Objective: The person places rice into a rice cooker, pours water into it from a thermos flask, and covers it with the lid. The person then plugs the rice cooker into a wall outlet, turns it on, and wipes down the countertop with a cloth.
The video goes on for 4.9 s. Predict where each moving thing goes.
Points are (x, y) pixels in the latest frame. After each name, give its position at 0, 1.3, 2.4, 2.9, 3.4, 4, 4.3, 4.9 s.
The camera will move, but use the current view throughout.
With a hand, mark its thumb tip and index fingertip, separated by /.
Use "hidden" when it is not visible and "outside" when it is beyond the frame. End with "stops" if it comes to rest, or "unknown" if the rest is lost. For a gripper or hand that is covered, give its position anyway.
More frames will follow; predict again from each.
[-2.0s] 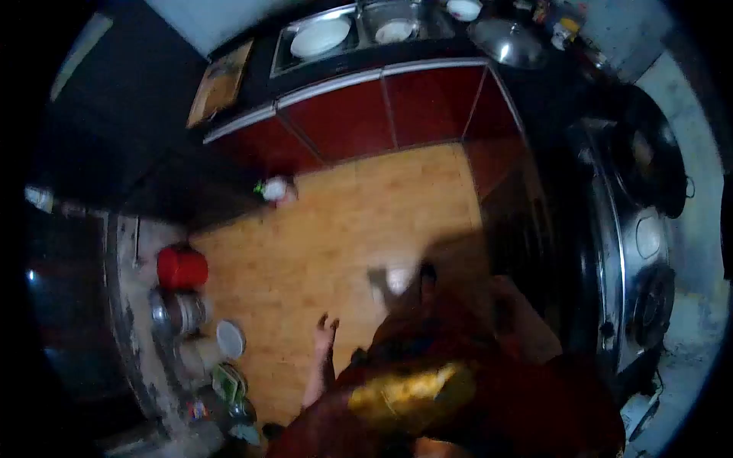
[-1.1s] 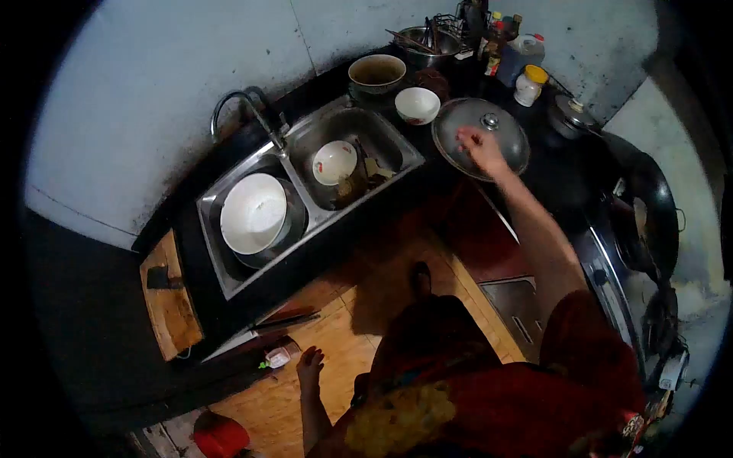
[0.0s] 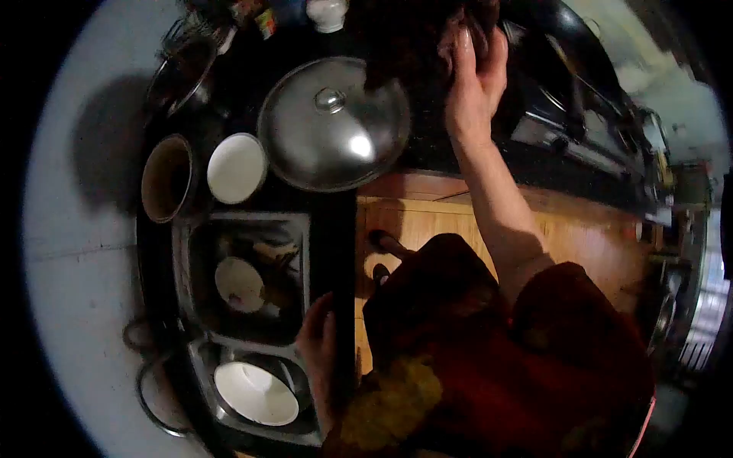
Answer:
dark brown cloth: (470, 32) (654, 255) (655, 165) (636, 121) (626, 111) (650, 129) (652, 158) (651, 162)
left hand: (332, 313)/(327, 295) (625, 252)/(625, 231) (638, 171)/(639, 164) (621, 120)/(620, 108) (611, 114)/(609, 105) (632, 129)/(635, 126) (638, 161)/(640, 161) (637, 171)/(640, 162)
right hand: (452, 36)/(461, 18) (632, 258)/(631, 244) (630, 280)/(624, 278) (640, 262)/(635, 264) (643, 246)/(638, 246) (649, 237)/(644, 238) (649, 233)/(643, 234) (652, 238)/(647, 238)

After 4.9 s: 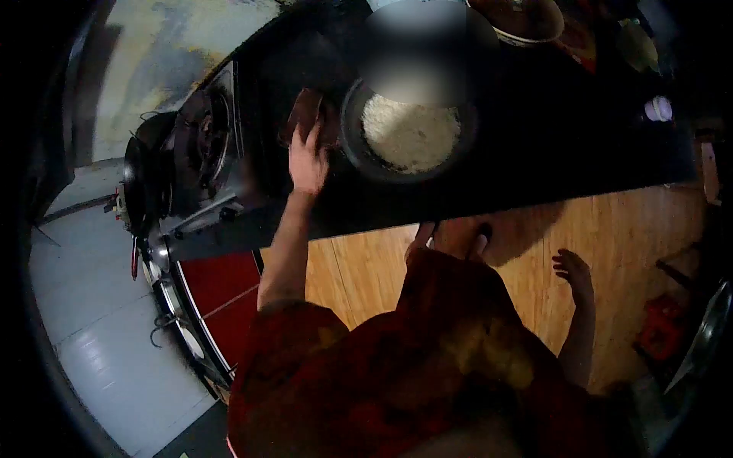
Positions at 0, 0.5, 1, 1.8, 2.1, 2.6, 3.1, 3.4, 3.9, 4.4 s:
dark brown cloth: (309, 117) (475, 147) (628, 134) (549, 104) (503, 68) (555, 143) (501, 168) (470, 182) (405, 176) (411, 121)
metal inner pot of rice: (409, 128) (409, 128) (409, 128) (409, 128) (428, 112) (421, 122) (426, 134) (409, 123) (366, 98) (333, 67)
left hand: (326, 145)/(326, 120) (505, 185)/(501, 159) (615, 169)/(627, 166) (532, 200)/(522, 177) (405, 159)/(408, 153) (383, 175)/(386, 158) (402, 209)/(399, 184) (411, 197)/(407, 169) (357, 181)/(355, 152) (335, 135)/(331, 105)
right hand: (566, 254)/(560, 250) (591, 265)/(582, 259) (590, 295)/(584, 287) (536, 135)/(541, 103) (492, 109)/(488, 90) (562, 150)/(564, 131) (450, 127)/(414, 122) (493, 139)/(465, 139) (398, 116)/(368, 130) (406, 52)/(372, 54)

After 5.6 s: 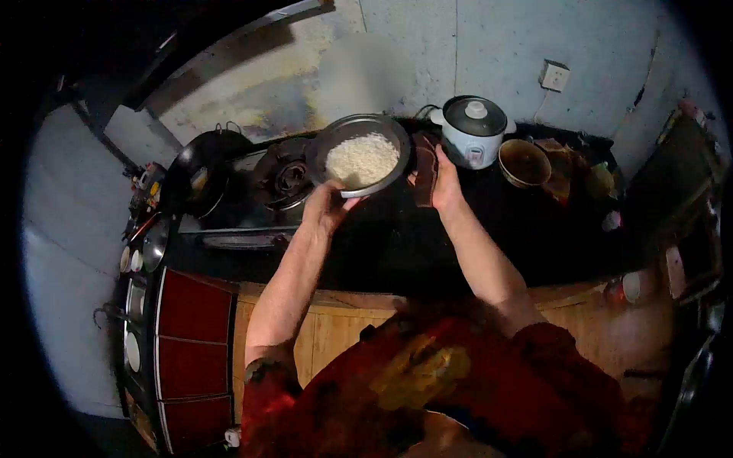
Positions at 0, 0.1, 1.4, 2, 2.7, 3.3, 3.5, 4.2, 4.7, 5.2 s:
dark brown cloth: (425, 169) (419, 156) (403, 186) stops
metal inner pot of rice: (360, 157) (348, 159) (362, 151) (355, 155) (361, 173) (367, 197) (363, 186) (332, 165) (365, 143) (366, 157)
bowl of brown liquid: (525, 164) (525, 164) (569, 168) (591, 185) (579, 197) stops
glass lid with white knob: (475, 116) (475, 116) (475, 116) (475, 116) (475, 116) (455, 108) (457, 112) (472, 185) (409, 258) (328, 250)
left hand: (339, 185)/(342, 177) (332, 185)/(336, 178) (320, 185)/(332, 180) (323, 198)/(329, 189) (335, 214)/(335, 205) (333, 238)/(337, 228) (326, 222)/(330, 213) (304, 202)/(309, 193) (328, 183)/(339, 173) (301, 208)/(328, 189)
right hand: (437, 142)/(418, 139) (442, 138)/(422, 139) (565, 190)/(559, 189) (596, 207)/(585, 208) (504, 178)/(494, 181) (468, 105)/(475, 92) (458, 105)/(463, 95) (476, 178)/(478, 163) (407, 266)/(414, 247) (421, 210)/(429, 189)

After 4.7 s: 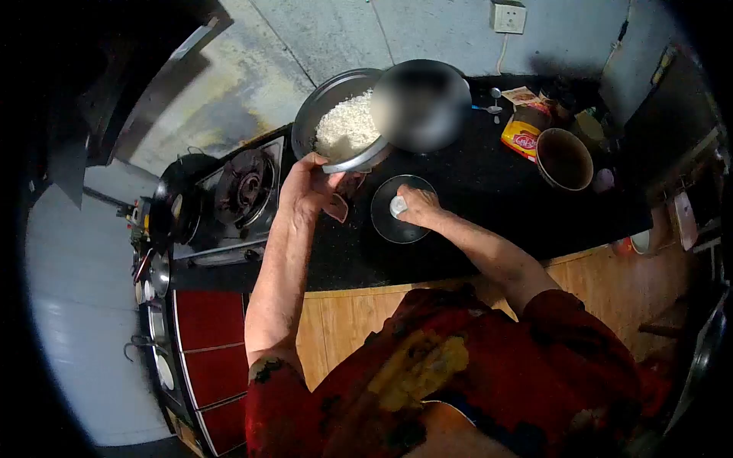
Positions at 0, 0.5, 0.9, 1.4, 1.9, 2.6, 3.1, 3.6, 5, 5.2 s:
metal inner pot of rice: (345, 120) (352, 132) (341, 148) (333, 157) (317, 127) (340, 65) (343, 77) (349, 82) (355, 95) hidden
glass lid with white knob: (403, 208) (332, 219) (332, 219) (332, 219) (332, 219) (332, 219) (332, 219) (332, 219) (278, 195) (275, 200)
left hand: (324, 158)/(329, 149) (312, 179)/(326, 161) (268, 201)/(279, 186) (270, 207)/(282, 191) (276, 179)/(284, 165) (334, 101)/(326, 95) (326, 89)/(337, 86) (328, 89)/(338, 93) (274, 204)/(276, 188) (279, 207)/(271, 189)
right hand: (403, 214)/(405, 197) (402, 162)/(404, 144) (364, 121)/(325, 108) (422, 99)/(362, 80) (352, 204)/(309, 219) (530, 261)/(519, 255) (520, 252)/(510, 247) (516, 236)/(504, 234) (481, 296)/(469, 293) (476, 353)/(474, 348)

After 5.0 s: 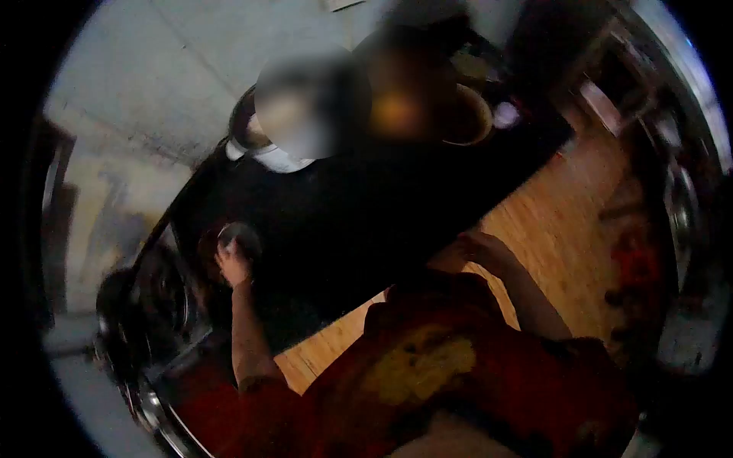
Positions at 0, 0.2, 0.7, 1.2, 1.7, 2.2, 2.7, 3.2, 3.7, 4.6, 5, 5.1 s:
glass lid with white knob: (238, 243) (243, 247) (248, 258) (252, 269) stops
steel thermos flask: hidden hidden (539, 140) (539, 140) (539, 140) (539, 140) (539, 140) (529, 146) (555, 164) (600, 207) (622, 254) (620, 254)
left hand: (241, 252)/(235, 237) (252, 250)/(237, 238) (518, 274)/(525, 259) (558, 269)/(569, 255) (579, 167)/(584, 157) (567, 139)/(566, 124) (556, 147)/(550, 133) (551, 156)/(551, 142) (554, 149)/(549, 137) (604, 227)/(581, 211) (624, 254)/(606, 278) (625, 256)/(611, 290)
right hand: (472, 233)/(459, 236) (486, 285)/(482, 282) (506, 342)/(500, 346) (553, 327)/(548, 330) (583, 271)/(584, 276) (567, 192)/(565, 195) (531, 157)/(530, 159) (524, 164)/(525, 167) (556, 183)/(555, 183) (599, 209)/(591, 205) (619, 232)/(602, 228) (619, 230)/(602, 227)

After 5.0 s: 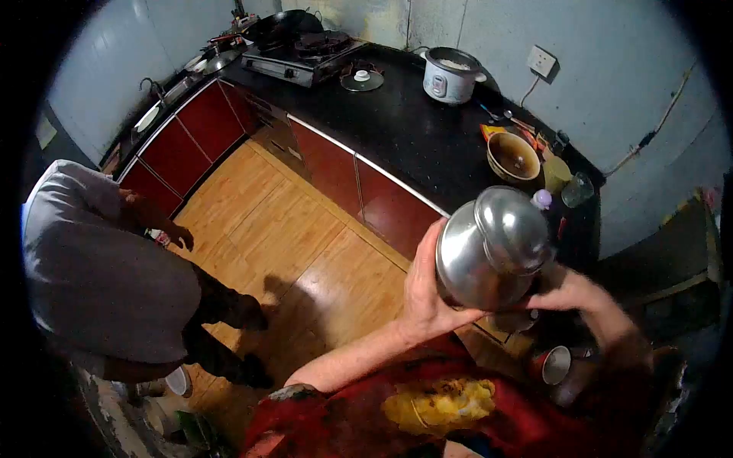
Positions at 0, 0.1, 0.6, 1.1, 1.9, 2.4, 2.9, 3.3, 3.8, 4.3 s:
steel thermos flask: (487, 254) (483, 204) (421, 56) (412, 56) (403, 56) (412, 62) (419, 77) (431, 68) (447, 79) (447, 71)
white thermos stopper: hidden hidden hidden hidden (417, 17) (432, 28) (408, 4) (318, 44) (308, 57) (317, 64)
left hand: (488, 305)/(441, 224) (487, 259)/(426, 172) (412, 72)/(385, 29) outside/(418, 3) (414, 18)/(424, 14) (438, 25)/(440, 26) outside/(407, 6) (319, 40)/(320, 46) (307, 54)/(313, 56) (316, 61)/(322, 63)
right hand: (513, 306)/(504, 270) (516, 267)/(502, 231) (457, 80)/(462, 87) (433, 57)/(432, 65) (415, 58)/(414, 62) (423, 68)/(432, 74) (430, 90)/(442, 92) (446, 68)/(445, 77) (459, 48)/(464, 59) (454, 38)/(456, 47)

